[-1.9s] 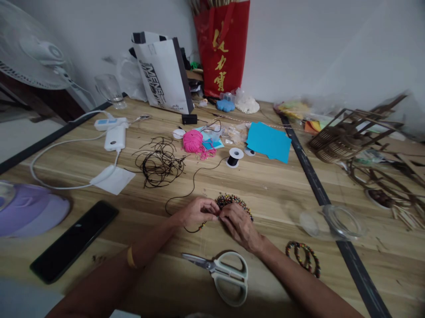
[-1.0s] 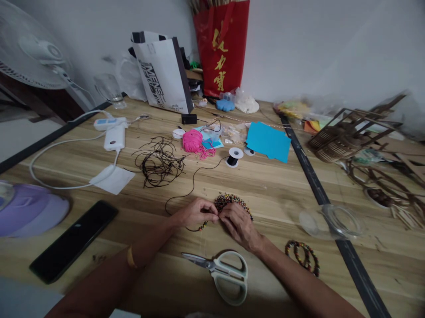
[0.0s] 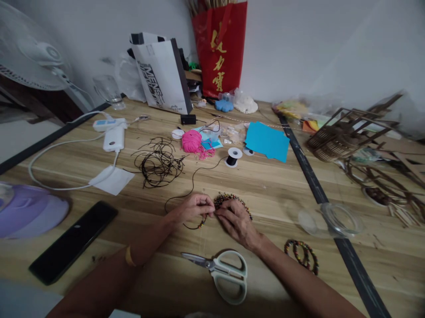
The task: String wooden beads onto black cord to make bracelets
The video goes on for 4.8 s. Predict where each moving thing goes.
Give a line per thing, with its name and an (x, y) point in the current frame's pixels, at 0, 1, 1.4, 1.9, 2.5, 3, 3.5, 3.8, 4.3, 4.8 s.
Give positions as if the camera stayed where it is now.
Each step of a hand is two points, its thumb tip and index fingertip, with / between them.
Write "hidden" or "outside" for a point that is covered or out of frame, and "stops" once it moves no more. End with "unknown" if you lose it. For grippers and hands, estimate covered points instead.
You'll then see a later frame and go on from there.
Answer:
left hand: (217, 210)/(212, 212) (217, 210)/(213, 211) (216, 210)/(212, 211) (211, 207)/(211, 210) (211, 208)/(213, 210) (212, 208)/(212, 209) (212, 208)/(213, 209) stops
right hand: (221, 217)/(215, 215) (218, 218)/(211, 214) (221, 216)/(215, 214) (229, 209)/(223, 207) (230, 208)/(224, 206) (225, 212)/(220, 209) (227, 211)/(221, 207) (226, 211)/(220, 207) (218, 217)/(211, 208) (217, 217)/(209, 209)

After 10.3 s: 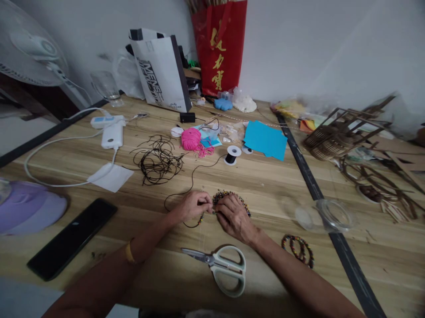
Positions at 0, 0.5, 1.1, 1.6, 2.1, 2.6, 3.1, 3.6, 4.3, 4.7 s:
left hand: (211, 207)/(211, 209) (212, 206)/(211, 208) (214, 209)/(213, 211) (216, 213)/(214, 215) (215, 213)/(214, 215) (216, 214)/(214, 215) stops

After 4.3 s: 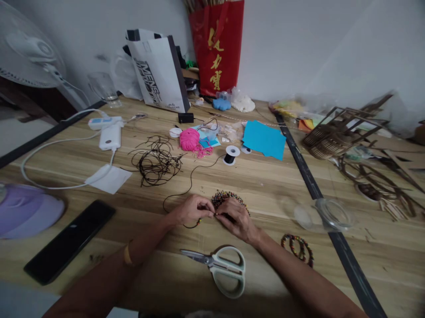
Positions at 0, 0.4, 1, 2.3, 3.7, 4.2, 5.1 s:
right hand: (217, 218)/(216, 217) (216, 220)/(216, 219) (219, 218)/(216, 218) (214, 216)/(208, 215) (223, 211)/(219, 209) stops

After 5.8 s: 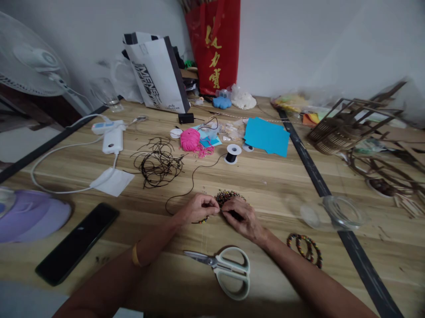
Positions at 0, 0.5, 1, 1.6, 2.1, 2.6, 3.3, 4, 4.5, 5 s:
left hand: (220, 212)/(218, 213) (219, 213)/(218, 214) (219, 213)/(218, 214) (220, 213)/(218, 214) (220, 214)/(218, 214) (219, 215)/(219, 214) (220, 218)/(218, 213) (220, 217)/(218, 215) (218, 212)/(215, 211) (214, 206)/(213, 205)
right hand: (224, 213)/(222, 214) (223, 214)/(221, 214) (224, 214)/(221, 214) (224, 214)/(222, 214) (222, 214)/(220, 214) (223, 215)/(221, 215) (222, 217)/(221, 217) (223, 217)/(219, 216) (228, 210)/(222, 208) (217, 214)/(211, 210)

